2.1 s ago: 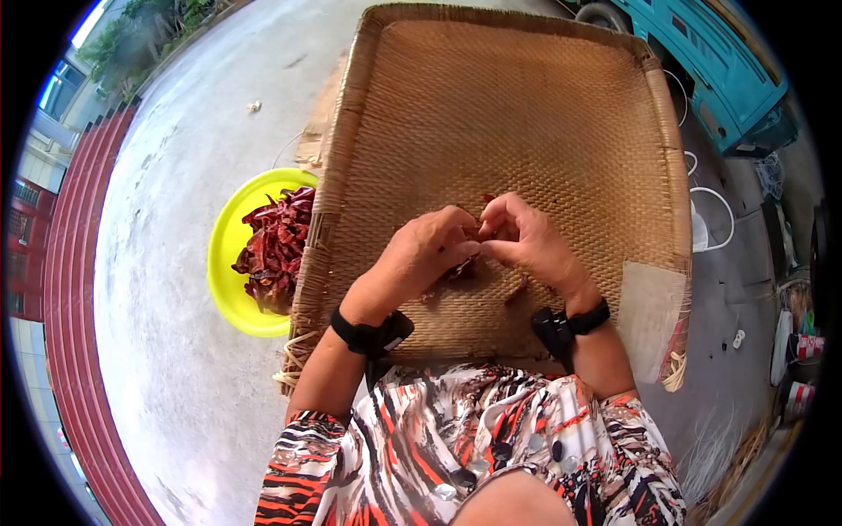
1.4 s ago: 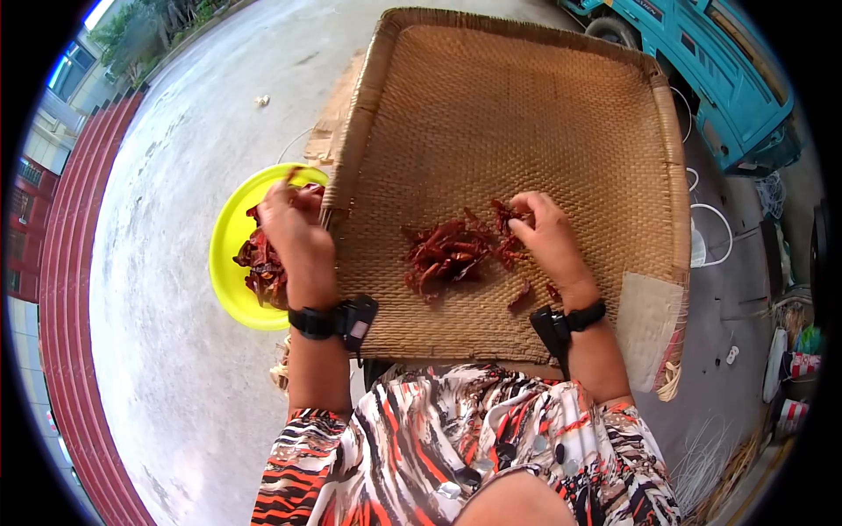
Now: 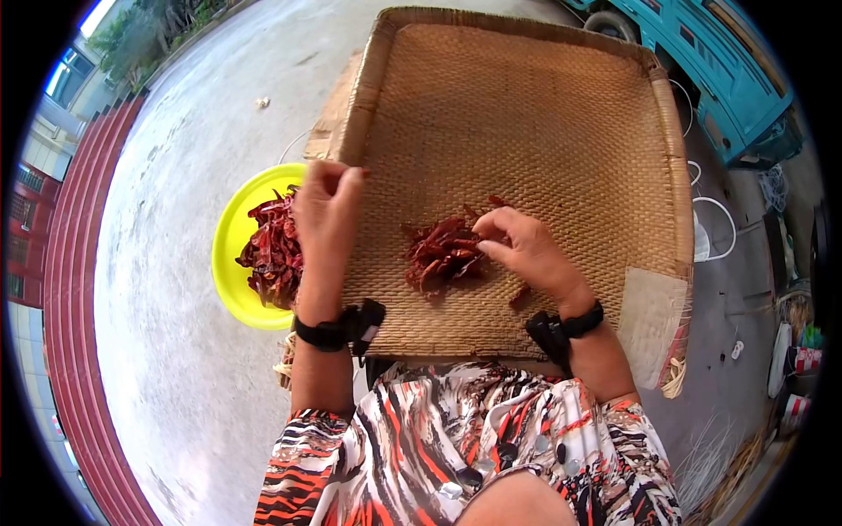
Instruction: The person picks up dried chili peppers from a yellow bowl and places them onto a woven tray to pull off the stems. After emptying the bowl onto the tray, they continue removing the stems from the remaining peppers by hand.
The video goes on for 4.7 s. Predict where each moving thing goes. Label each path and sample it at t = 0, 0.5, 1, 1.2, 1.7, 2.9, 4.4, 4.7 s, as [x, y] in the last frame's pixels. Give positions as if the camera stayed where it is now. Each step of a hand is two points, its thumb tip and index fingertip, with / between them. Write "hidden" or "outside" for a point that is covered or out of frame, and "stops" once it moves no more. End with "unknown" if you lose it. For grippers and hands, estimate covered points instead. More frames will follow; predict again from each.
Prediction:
left hand: [358, 173]/[350, 177] [395, 209]/[388, 188] [423, 210]/[418, 212] [302, 181]/[299, 186] [459, 242]/[469, 217] [470, 249]/[463, 238] [479, 257]/[476, 242] [442, 232]/[442, 224]
right hand: [483, 247]/[482, 232] [484, 248]/[477, 232] [479, 248]/[478, 235] [481, 275]/[482, 259] [481, 258]/[478, 245] [499, 232]/[496, 224] [484, 258]/[483, 249] [506, 235]/[506, 228]

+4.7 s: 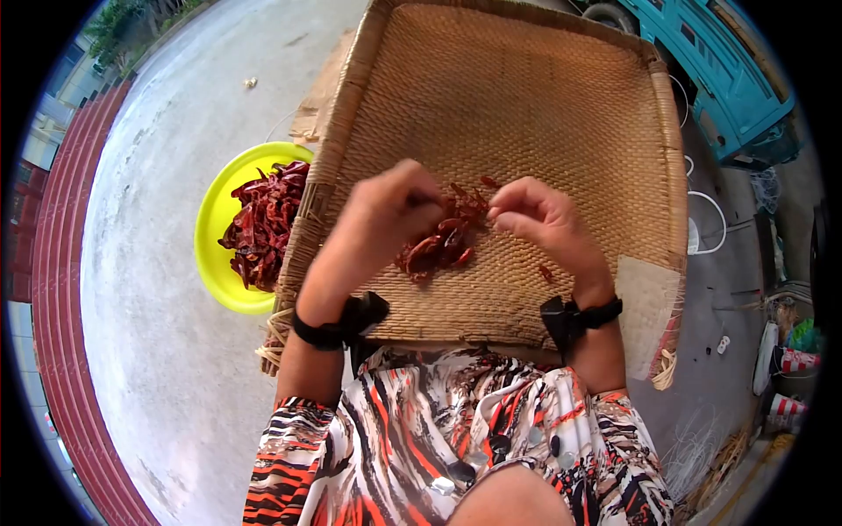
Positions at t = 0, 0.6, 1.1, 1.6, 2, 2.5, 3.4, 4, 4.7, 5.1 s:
left hand: [433, 213]/[433, 204] [391, 218]/[383, 189] [422, 251]/[422, 224] [441, 223]/[439, 198] [450, 200]/[462, 195] [310, 146]/[318, 135] [446, 203]/[447, 194] [456, 209]/[455, 200] [334, 175]/[321, 155] [442, 219]/[438, 204]
right hand: [500, 217]/[501, 210] [522, 254]/[523, 248] [491, 210]/[490, 194] [504, 192]/[502, 184] [465, 224]/[457, 206] [507, 192]/[503, 174] [474, 210]/[473, 200] [461, 208]/[460, 200] [475, 221]/[480, 209] [475, 225]/[477, 212]

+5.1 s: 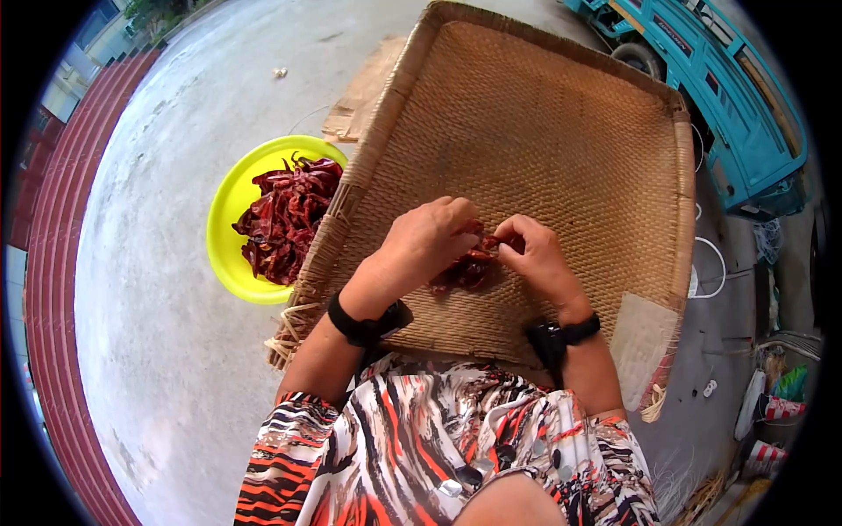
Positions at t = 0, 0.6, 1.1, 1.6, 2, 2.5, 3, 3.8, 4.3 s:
long dried red chili: [454, 234] [454, 234] [461, 240] [452, 203] hidden hidden hidden hidden hidden
dried red chili: hidden hidden hidden hidden hidden [460, 232] [335, 164] hidden hidden
orange-red dried chili: hidden hidden hidden hidden hidden hidden hidden [478, 241] [332, 166]
left hand: [471, 237]/[468, 222] [401, 182]/[392, 182] [409, 206]/[405, 183] [430, 200]/[427, 196] [320, 162]/[304, 138] [454, 233]/[453, 226] [320, 166]/[306, 162] [474, 250]/[469, 242] [324, 166]/[310, 163]
right hand: [498, 247]/[501, 235] [486, 233]/[482, 213] [476, 252]/[471, 235] [477, 241]/[477, 218] [456, 260]/[449, 242] [471, 249]/[469, 243] [491, 262]/[493, 252] [489, 251]/[484, 247] [476, 262]/[469, 248]

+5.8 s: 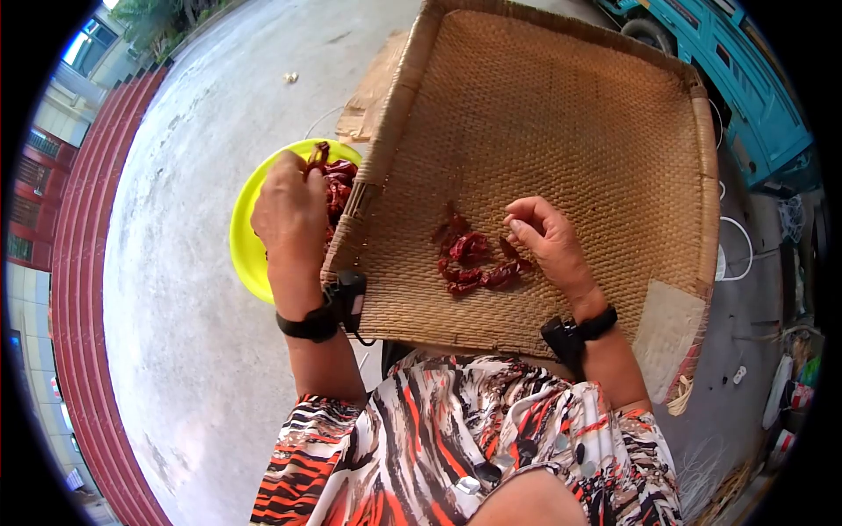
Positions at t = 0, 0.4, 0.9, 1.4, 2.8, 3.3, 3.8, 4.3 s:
left hand: [317, 170]/[301, 173] [449, 233]/[464, 222] [453, 230]/[455, 221] [383, 156]/[374, 155] [311, 190]/[307, 176] [342, 184]/[347, 184] [370, 195]/[366, 208] [391, 199]/[392, 199]
right hand: [513, 224]/[507, 213] [503, 238]/[497, 229] stops

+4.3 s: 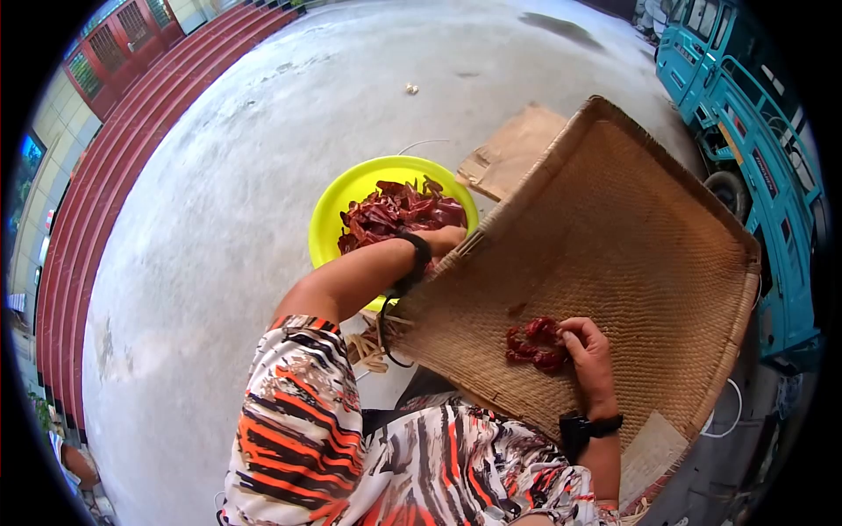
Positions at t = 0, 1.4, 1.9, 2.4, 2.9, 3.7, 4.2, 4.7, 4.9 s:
plump dried red chili: [541, 329] hidden [573, 316] [562, 274] hidden hidden hidden hidden hidden
left hand: [473, 253]/[472, 252] [544, 331]/[542, 309] [571, 326]/[562, 315] [555, 278]/[556, 271] [522, 312]/[531, 297] [488, 226]/[482, 212] [562, 331]/[561, 322] [515, 286]/[516, 265] [518, 307]/[517, 296]
right hand: [565, 334]/[562, 328] [575, 329]/[573, 322] [581, 323]/[579, 314] [591, 321]/[590, 311] [578, 331]/[581, 322] [579, 335]/[580, 324] [574, 332]/[577, 324] [574, 336]/[575, 327] [567, 354]/[570, 342]

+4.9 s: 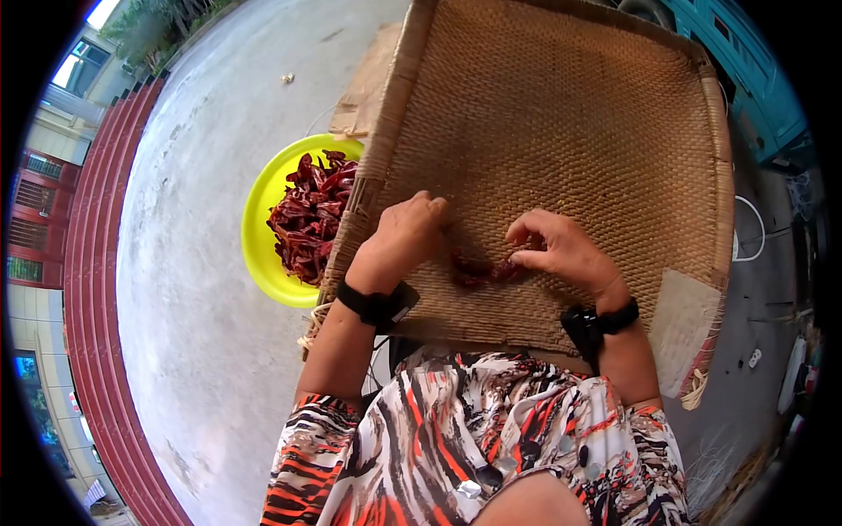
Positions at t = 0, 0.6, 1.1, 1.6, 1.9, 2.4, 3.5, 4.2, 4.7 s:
dark red dried chili: [507, 270] [513, 269] [509, 229] [363, 168] hidden hidden hidden hidden hidden
short dried red chili: [470, 281] [470, 281] [470, 281] [470, 281] [470, 281] hidden [504, 240] [448, 199] hidden
left hand: [441, 232]/[435, 221] [337, 186]/[326, 184] [504, 242]/[503, 218] [354, 172]/[345, 170] [337, 178]/[326, 167] [477, 280]/[473, 258] [495, 243]/[491, 220] [446, 206]/[433, 201] [356, 194]/[345, 180]
right hand: [517, 256]/[517, 241] [528, 275]/[522, 261] [518, 234]/[517, 231] [542, 267]/[537, 252] [540, 266]/[540, 257] [523, 252]/[526, 248] [513, 239]/[514, 236] [511, 234]/[507, 225] [507, 249]/[500, 241]

